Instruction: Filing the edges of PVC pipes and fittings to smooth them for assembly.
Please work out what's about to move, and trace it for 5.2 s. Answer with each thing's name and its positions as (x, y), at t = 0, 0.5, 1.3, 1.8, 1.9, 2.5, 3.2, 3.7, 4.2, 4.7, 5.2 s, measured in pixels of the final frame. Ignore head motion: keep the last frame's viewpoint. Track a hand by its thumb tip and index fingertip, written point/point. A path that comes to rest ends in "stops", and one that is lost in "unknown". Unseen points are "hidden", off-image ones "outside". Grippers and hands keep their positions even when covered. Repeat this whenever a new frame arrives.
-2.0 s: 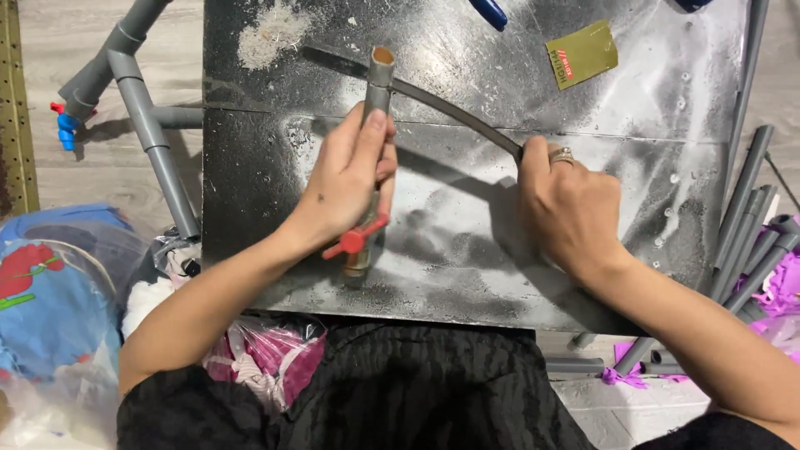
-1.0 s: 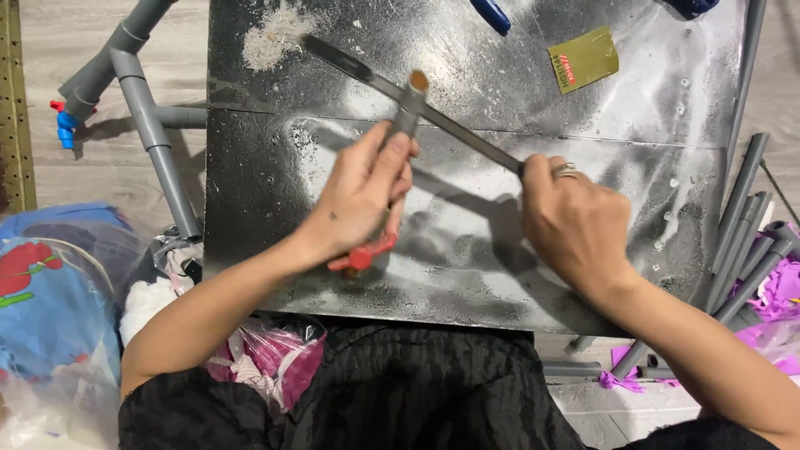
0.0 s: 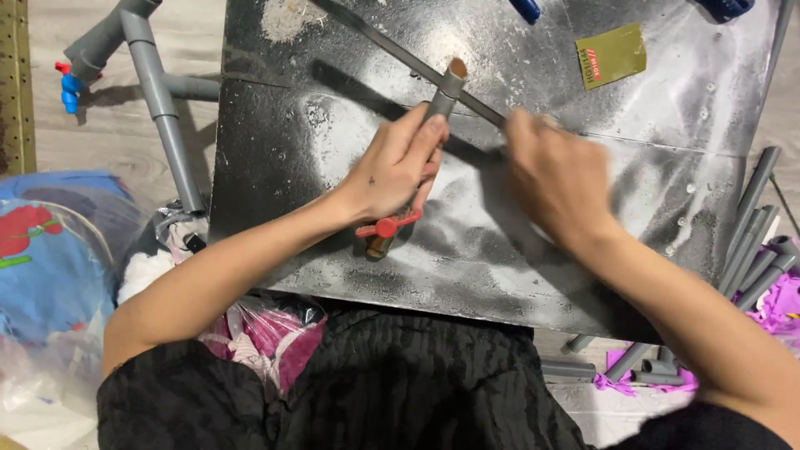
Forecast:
gray PVC pipe with red valve: (419, 159) (425, 164) (420, 162) (428, 167) (422, 167) (422, 172) (412, 165) (431, 171) (418, 167) (425, 179) (411, 157)
long thin metal saw blade: (412, 61) (411, 60) (442, 77) (422, 67) (406, 63) (415, 76) (448, 97) (431, 79) (394, 67) (409, 75) (442, 83)
left hand: (433, 124)/(442, 145) (442, 126)/(447, 148) (432, 116)/(449, 142) (439, 128)/(452, 155) (440, 132)/(450, 159) (440, 132)/(447, 153) (431, 131)/(441, 154) (440, 128)/(451, 146) (441, 137)/(451, 155) (436, 135)/(448, 161) (435, 134)/(443, 147)
right hand: (519, 122)/(538, 134) (498, 118)/(525, 123) (548, 151)/(547, 150) (524, 129)/(520, 132) (505, 123)/(502, 126) (509, 122)/(520, 132) (549, 164)/(554, 172) (522, 139)/(542, 147) (479, 132)/(516, 140) (531, 140)/(533, 148) (550, 143)/(555, 145)

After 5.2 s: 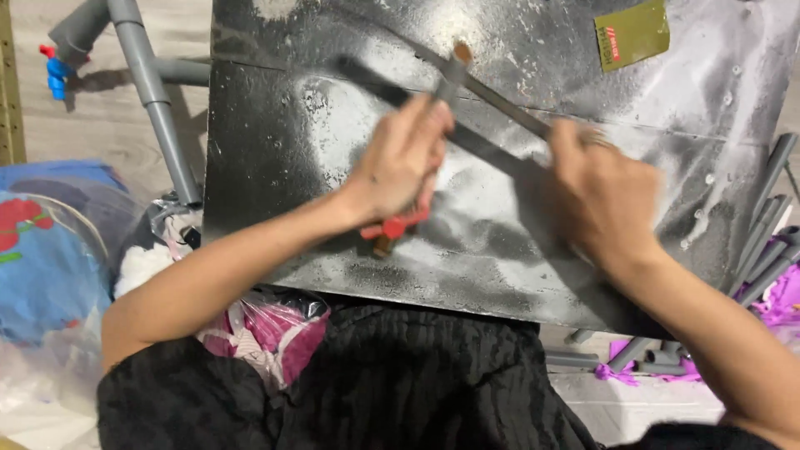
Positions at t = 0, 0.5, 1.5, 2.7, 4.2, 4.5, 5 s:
gray PVC pipe with red valve: (424, 150) (429, 160) (408, 146) (374, 143) (434, 112) (434, 114) (446, 120)
long thin metal saw blade: (456, 72) (462, 86) (478, 101) (456, 116) (479, 54) (485, 58) (497, 62)
left hand: (450, 126)/(457, 141) (452, 126)/(460, 150) (427, 111)/(436, 143) (404, 120)/(405, 154) (453, 72)/(465, 90) (467, 94)/(466, 92) (452, 64)/(476, 102)
right hand: (567, 137)/(573, 139) (555, 168)/(554, 184) (578, 213)/(597, 245) (553, 221)/(566, 254) (584, 138)/(579, 140) (592, 140)/(578, 128) (609, 132)/(594, 121)

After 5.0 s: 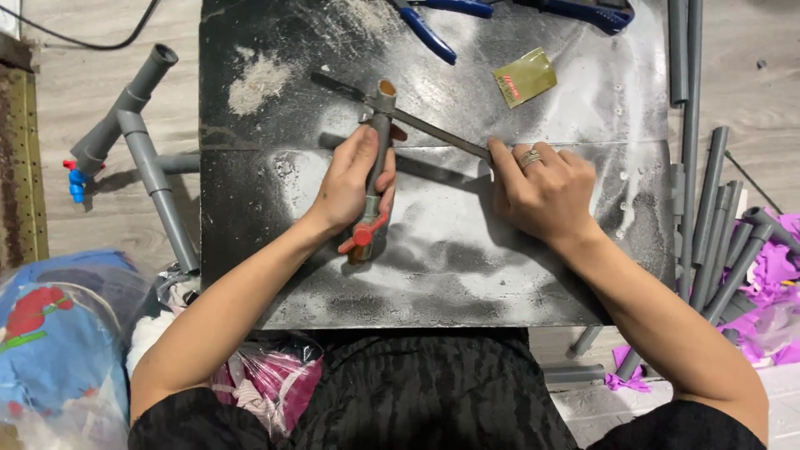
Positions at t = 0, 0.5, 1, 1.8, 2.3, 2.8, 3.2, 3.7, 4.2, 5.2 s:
gray PVC pipe with red valve: (374, 171) (383, 184) (381, 179) (385, 183) (387, 177) (402, 201) (401, 221) (401, 224) (401, 221) (380, 193)
long thin metal saw blade: (406, 117) (372, 100) (381, 105) (432, 137) (433, 128) (365, 120) (364, 134) (363, 127) (364, 124) (384, 124)
left hand: (365, 128)/(396, 152) (383, 135)/(408, 151) (382, 132)/(404, 156) (385, 133)/(401, 164) (411, 147)/(420, 167) (416, 174)/(417, 200) (421, 190)/(422, 216) (419, 194)/(430, 210) (419, 191)/(427, 209) (390, 165)/(407, 173)
right hand: (512, 154)/(499, 147) (482, 147)/(483, 149) (491, 152)/(490, 156) (520, 184)/(529, 188) (528, 177)/(527, 183) (480, 164)/(477, 131) (457, 173)/(430, 140) (453, 176)/(430, 142) (455, 174)/(434, 138) (497, 171)/(486, 153)

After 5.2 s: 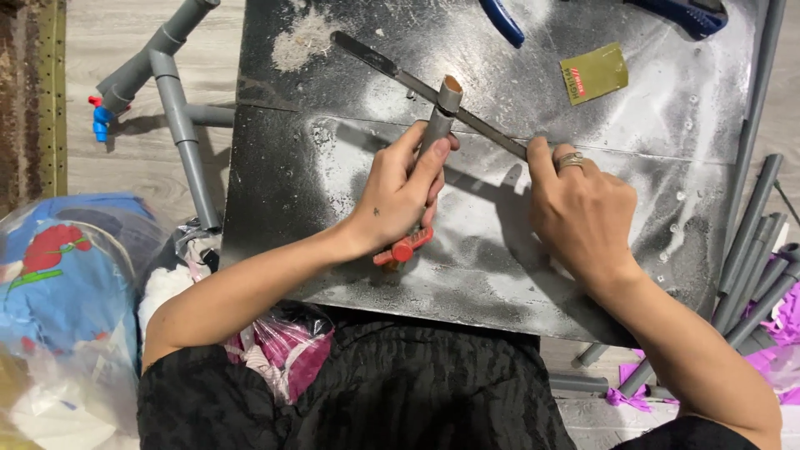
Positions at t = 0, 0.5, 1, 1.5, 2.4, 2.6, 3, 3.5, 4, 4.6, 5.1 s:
gray PVC pipe with red valve: (421, 174) (432, 194) (412, 183) (416, 180) (415, 176) (406, 168) (409, 169) (408, 171) (387, 151) (437, 190) (402, 161)
long thin metal saw blade: (431, 96) (419, 89) (416, 91) (411, 82) (416, 78) (411, 84) (414, 79) (418, 85) (428, 93) (424, 83) (419, 83)
left hand: (438, 145)/(453, 154) (450, 161)/(448, 164) (424, 145)/(432, 156) (430, 143)/(437, 152) (430, 144)/(438, 152) (416, 126)/(430, 144) (418, 132)/(430, 142) (422, 134)/(432, 136) (417, 128)/(427, 141) (446, 145)/(451, 155) (417, 124)/(427, 142)
right hand: (550, 162)/(540, 140) (530, 185)/(525, 173) (522, 184)/(515, 173) (522, 179)/(516, 164) (523, 181)/(515, 159) (522, 181)/(515, 164) (523, 182)/(516, 166) (520, 183)/(516, 165) (530, 183)/(523, 170) (528, 179)/(524, 163) (527, 175)/(520, 161)

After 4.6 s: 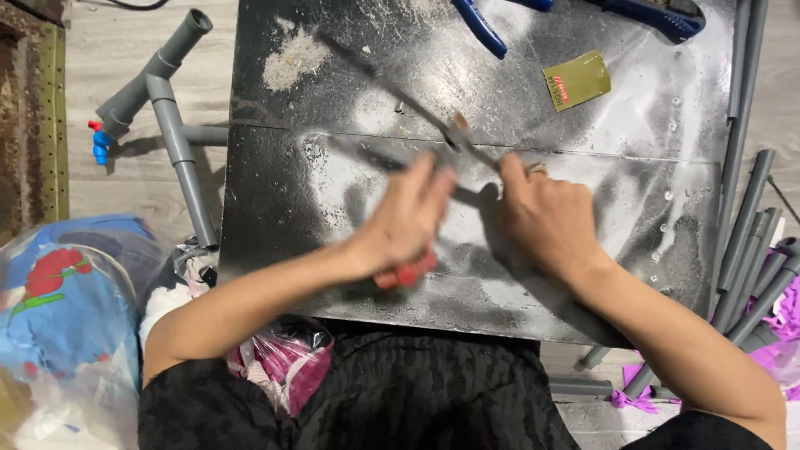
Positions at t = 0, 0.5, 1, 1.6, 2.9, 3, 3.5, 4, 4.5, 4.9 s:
gray PVC pipe with red valve: (428, 202) (393, 175) (380, 163) (381, 156) (397, 180) (394, 177) (400, 180) (402, 185) (382, 154) (425, 208)
long thin metal saw blade: (412, 104) (408, 104) (422, 111) (428, 107) (426, 136) (426, 137) (420, 131) (427, 132) (416, 125) (422, 114)
left hand: (434, 161)/(440, 170) (406, 141)/(417, 158) (401, 135)/(417, 153) (399, 123)/(404, 139) (411, 155)/(423, 151) (407, 150)/(420, 146) (411, 152)/(419, 145) (419, 166)/(425, 153) (411, 151)/(409, 137) (429, 173)/(430, 165)
right hand: (513, 191)/(509, 176) (512, 187)/(505, 175) (521, 188)/(514, 173) (520, 182)/(521, 175) (492, 217)/(486, 206) (493, 221)/(486, 208) (491, 231)/(486, 217) (494, 225)/(487, 214) (483, 217)/(479, 213) (482, 213)/(480, 210)

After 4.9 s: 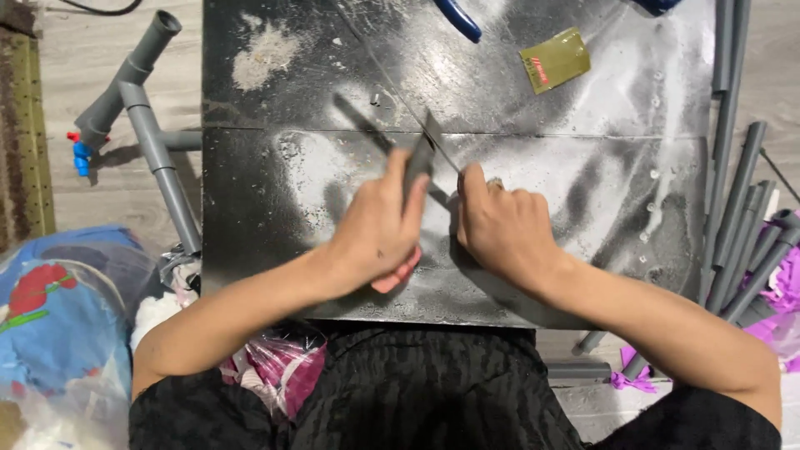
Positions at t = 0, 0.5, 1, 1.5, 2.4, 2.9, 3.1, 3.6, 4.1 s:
gray PVC pipe with red valve: (409, 200) (375, 157) (376, 162) (407, 202) (392, 193) (356, 136) (359, 134) (387, 160) (382, 174)
long thin metal saw blade: (402, 99) (405, 113) (402, 105) (412, 108) (412, 113) (403, 109) (403, 101) stops
left hand: (409, 163)/(412, 154) (396, 139)/(396, 128) (403, 147)/(410, 146) (417, 173)/(416, 160) (412, 168)/(411, 152) (370, 114)/(373, 106) (373, 111)/(383, 108) (391, 133)/(415, 128) (387, 127)/(418, 141)
right hand: (473, 199)/(471, 196) (481, 205)/(479, 200) (484, 212)/(479, 200) (480, 208)/(479, 193) (479, 202)/(480, 195) (483, 194)/(488, 188) (481, 193)/(487, 184) (488, 187)/(488, 180) (498, 189)/(500, 171)

